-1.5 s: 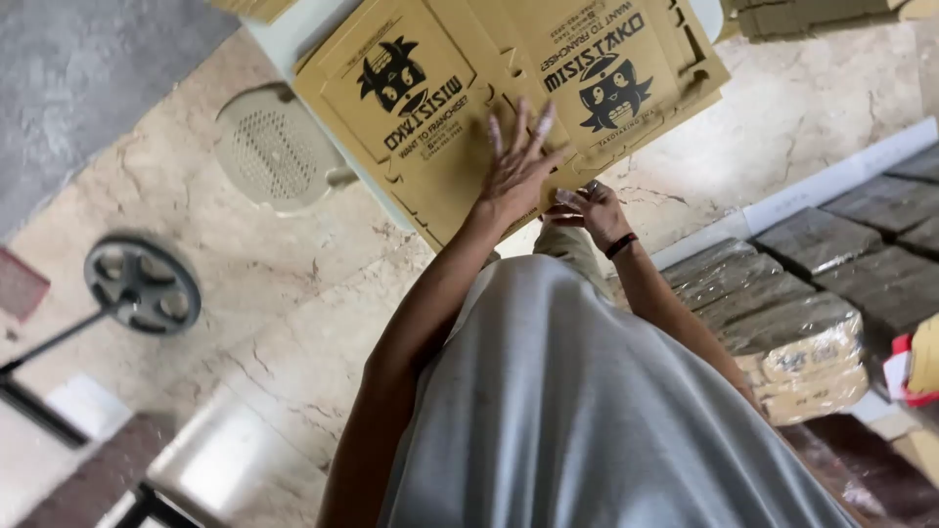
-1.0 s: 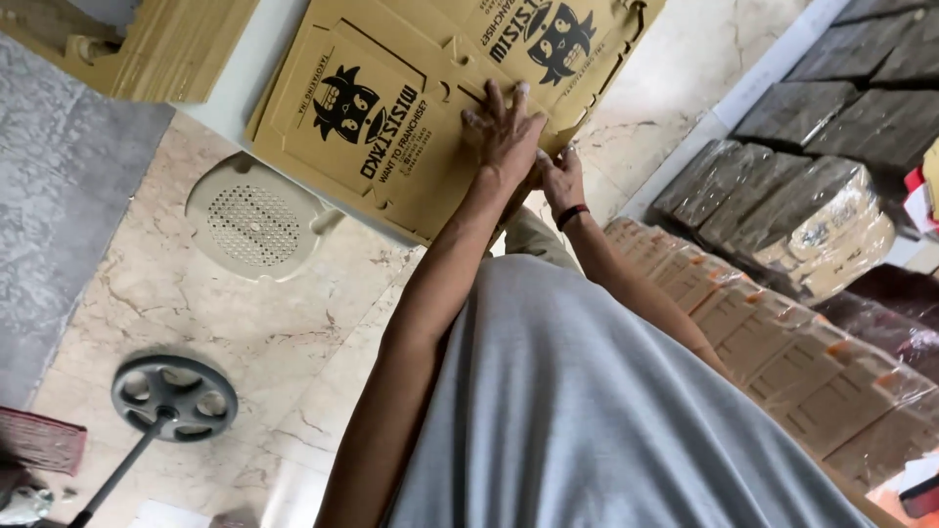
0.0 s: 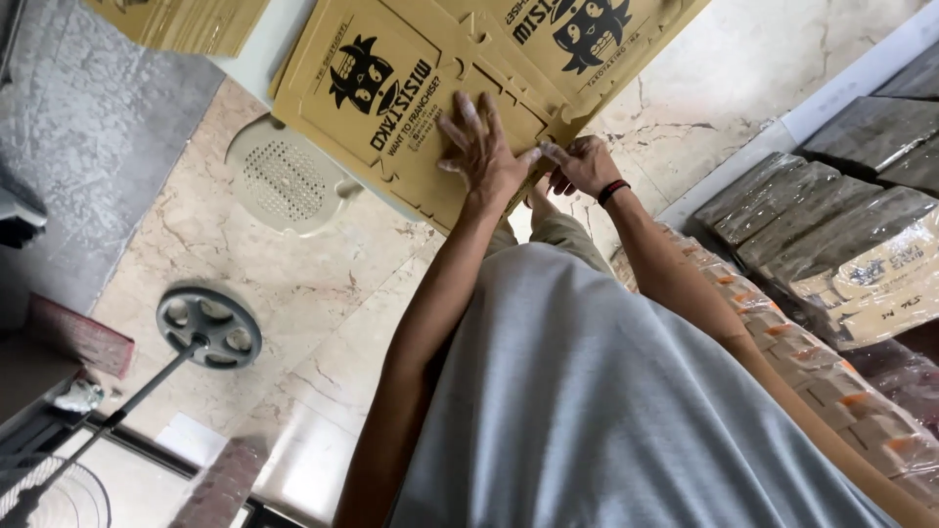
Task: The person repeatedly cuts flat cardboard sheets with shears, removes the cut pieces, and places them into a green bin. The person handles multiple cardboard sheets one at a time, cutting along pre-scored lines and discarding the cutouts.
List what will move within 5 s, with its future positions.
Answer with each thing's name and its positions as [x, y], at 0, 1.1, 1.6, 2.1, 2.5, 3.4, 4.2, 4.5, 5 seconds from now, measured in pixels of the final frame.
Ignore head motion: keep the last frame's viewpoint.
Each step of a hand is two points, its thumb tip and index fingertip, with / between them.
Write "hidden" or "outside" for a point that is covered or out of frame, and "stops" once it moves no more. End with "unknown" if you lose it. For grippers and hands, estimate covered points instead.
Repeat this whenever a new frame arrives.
cardboard offcut frame: [477, 51] [479, 52] [471, 58] [464, 56] [459, 26] [441, 52] outside outside outside
left hand: [543, 153]/[479, 93] [527, 163]/[478, 91] [538, 203]/[519, 163] [524, 201]/[522, 196] [502, 216]/[504, 196] [404, 239]/[410, 237] [96, 240]/[140, 225] [188, 203]/[223, 214] [107, 160]/[112, 171]
right hand: [544, 146]/[555, 166] [535, 145]/[536, 159] [532, 148]/[537, 167] [559, 165]/[550, 105] [562, 135]/[560, 126] outside unknown

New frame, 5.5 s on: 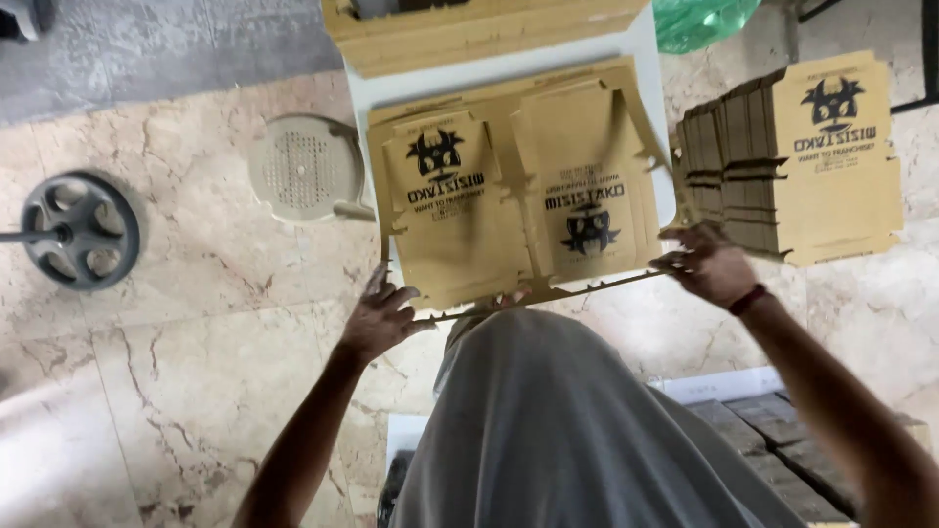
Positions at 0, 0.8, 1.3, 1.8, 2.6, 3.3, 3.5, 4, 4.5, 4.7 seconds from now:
cardboard offcut frame: [518, 191] [519, 200] [517, 202] [516, 204] [524, 197] outside outside outside outside outside
left hand: [433, 319]/[417, 315] [408, 250]/[421, 208] [396, 245]/[406, 218] [392, 247]/[403, 218] [387, 227]/[387, 216] outside outside outside outside [436, 125]/[426, 91]
right hand: [656, 263]/[663, 256] [628, 306]/[639, 292] [649, 268]/[681, 255] [639, 221]/[665, 196] [666, 182]/[641, 169] outside unknown

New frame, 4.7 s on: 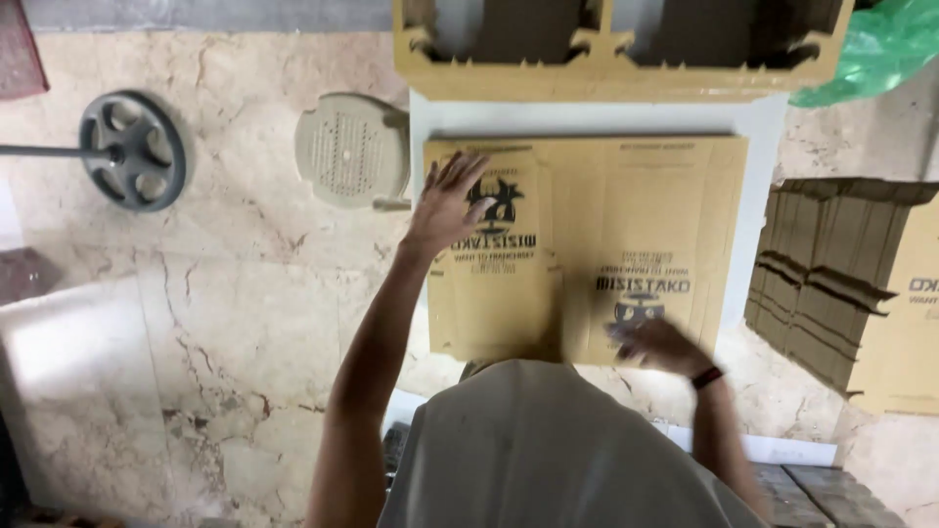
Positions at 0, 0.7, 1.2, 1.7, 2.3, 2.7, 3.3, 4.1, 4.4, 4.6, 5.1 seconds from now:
printed cardboard box cutout: [493, 255] [499, 297] [542, 288] [869, 337] [915, 285] [915, 284] [938, 293] stops
printed cardboard sheet with two logos: [578, 252] [578, 252] [578, 252] [578, 252] [578, 252] [578, 252] [568, 228] [550, 238] [558, 234] [555, 238] [554, 242]
left hand: [490, 188]/[487, 151] [455, 245]/[454, 223] [450, 251]/[447, 243] [913, 242]/[924, 219] [893, 194]/outside [876, 187]/outside [498, 294]/[468, 268] [437, 297]/[420, 278] stops
right hand: [618, 316]/[617, 341] [549, 378]/[551, 371] [656, 393]/[651, 373] [924, 437]/[936, 430] outside outside [689, 344]/[699, 340] [694, 332]/[691, 341] [694, 326]/[696, 343] [687, 326]/[696, 335] [675, 343]/[683, 332]

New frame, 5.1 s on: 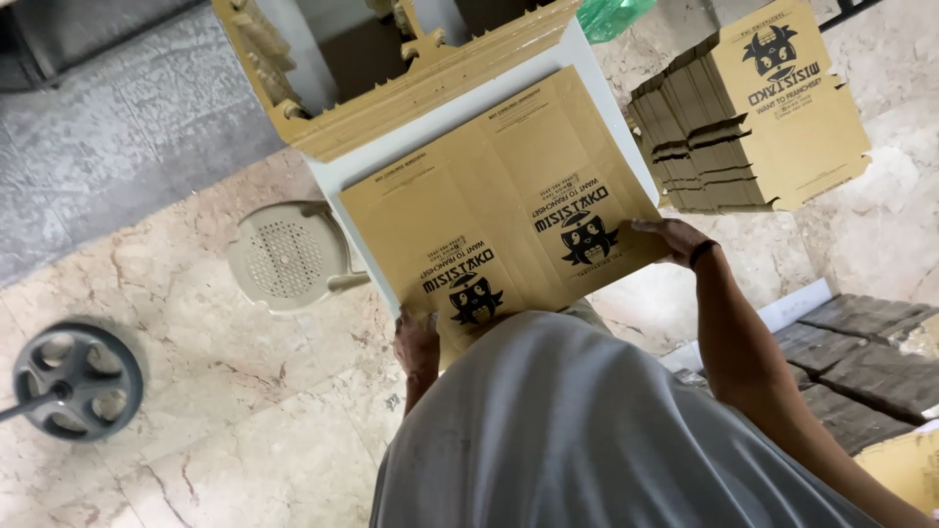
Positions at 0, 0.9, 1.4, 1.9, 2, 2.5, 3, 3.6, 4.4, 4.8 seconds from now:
printed cardboard sheet with two logos: [502, 214] [504, 240] [503, 236] [510, 233] [507, 236] [508, 231] [513, 237] [508, 241] [514, 228] [513, 221]
left hand: [434, 315]/[405, 306] [438, 355]/[406, 339] [614, 281]/[613, 218] [616, 275]/[617, 215] [610, 272]/[618, 214] [609, 254]/[617, 216] [618, 239]/[608, 185] [594, 217]/[604, 171] [617, 197]/[579, 148] [594, 211]/[580, 152]
right hand: [635, 231]/[639, 226] [643, 264]/[640, 274] [624, 292]/[634, 297] [637, 280]/[633, 287] [634, 279]/[631, 287] [632, 288]/[632, 302] [640, 230]/[635, 249] [625, 199]/[625, 215] [641, 189]/[628, 199] [638, 184]/[638, 202]

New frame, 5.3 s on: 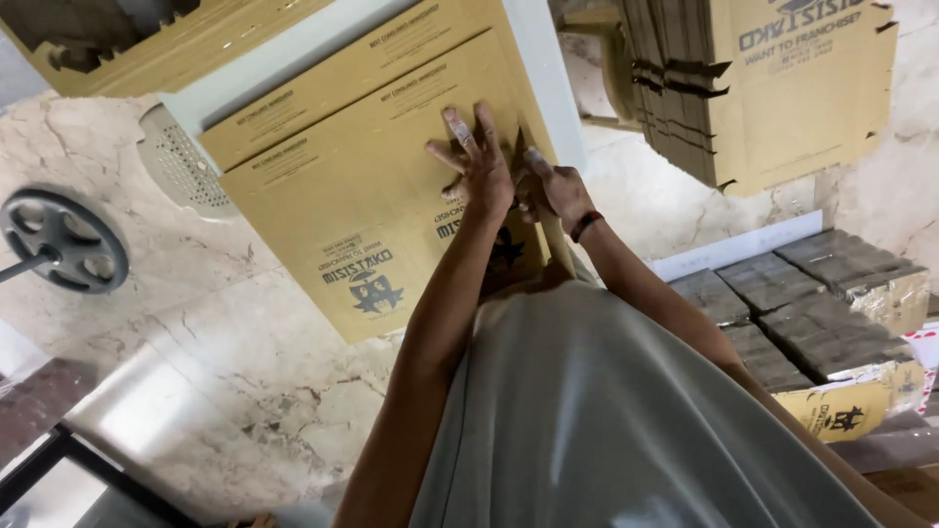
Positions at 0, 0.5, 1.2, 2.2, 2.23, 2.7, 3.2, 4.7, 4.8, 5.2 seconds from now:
printed cardboard sheet with two logos: [403, 183] [395, 200] [388, 188] [392, 192] [394, 196] [386, 182] [396, 204] [398, 209] stops
left hand: [504, 172]/[478, 105] [499, 170]/[504, 141] [470, 65]/[474, 22] [470, 76]/[480, 48] [470, 74]/[480, 53] [463, 75]/[463, 35] [369, 256]/[335, 231] [406, 286]/[386, 232] [406, 285]/[386, 229] [392, 283]/[385, 227]
right hand: [530, 145]/[527, 181] [495, 117]/[504, 144] [491, 73]/[500, 94] [481, 70]/[483, 90] [482, 72]/[490, 96] [474, 67]/[473, 85] [482, 95]/[488, 72] [405, 302]/[419, 310] [406, 301]/[419, 314] [386, 311]/[400, 316]

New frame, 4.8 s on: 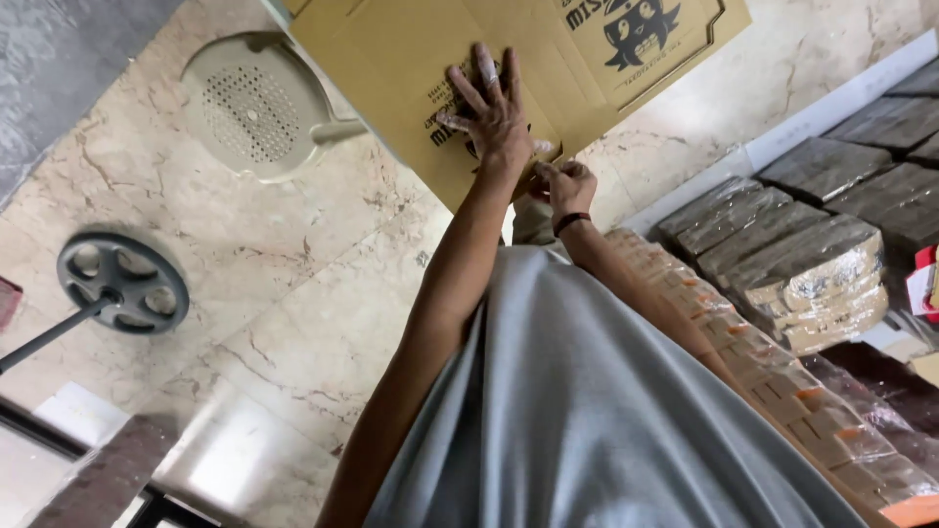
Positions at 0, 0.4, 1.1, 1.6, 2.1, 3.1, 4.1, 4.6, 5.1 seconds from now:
printed cardboard sheet with two logos: [514, 32] [510, 25] [511, 30] [501, 7] outside [477, 5] outside outside outside
left hand: [532, 142]/[506, 52] [516, 142]/[503, 51] [494, 140]/[465, 74] [418, 146]/[419, 161] [396, 141]/[439, 149] [412, 121]/[429, 124] [420, 148]/[404, 121] [370, 97]/[408, 104] [362, 104]/[390, 112]
right hand: [536, 162]/[558, 171] [525, 162]/[537, 177] [479, 195]/[479, 204] [474, 174]/[505, 184] [429, 148]/[463, 150] [371, 121]/[413, 113] [369, 107]/[419, 127] [362, 96]/[389, 93] [377, 102]/[419, 96]

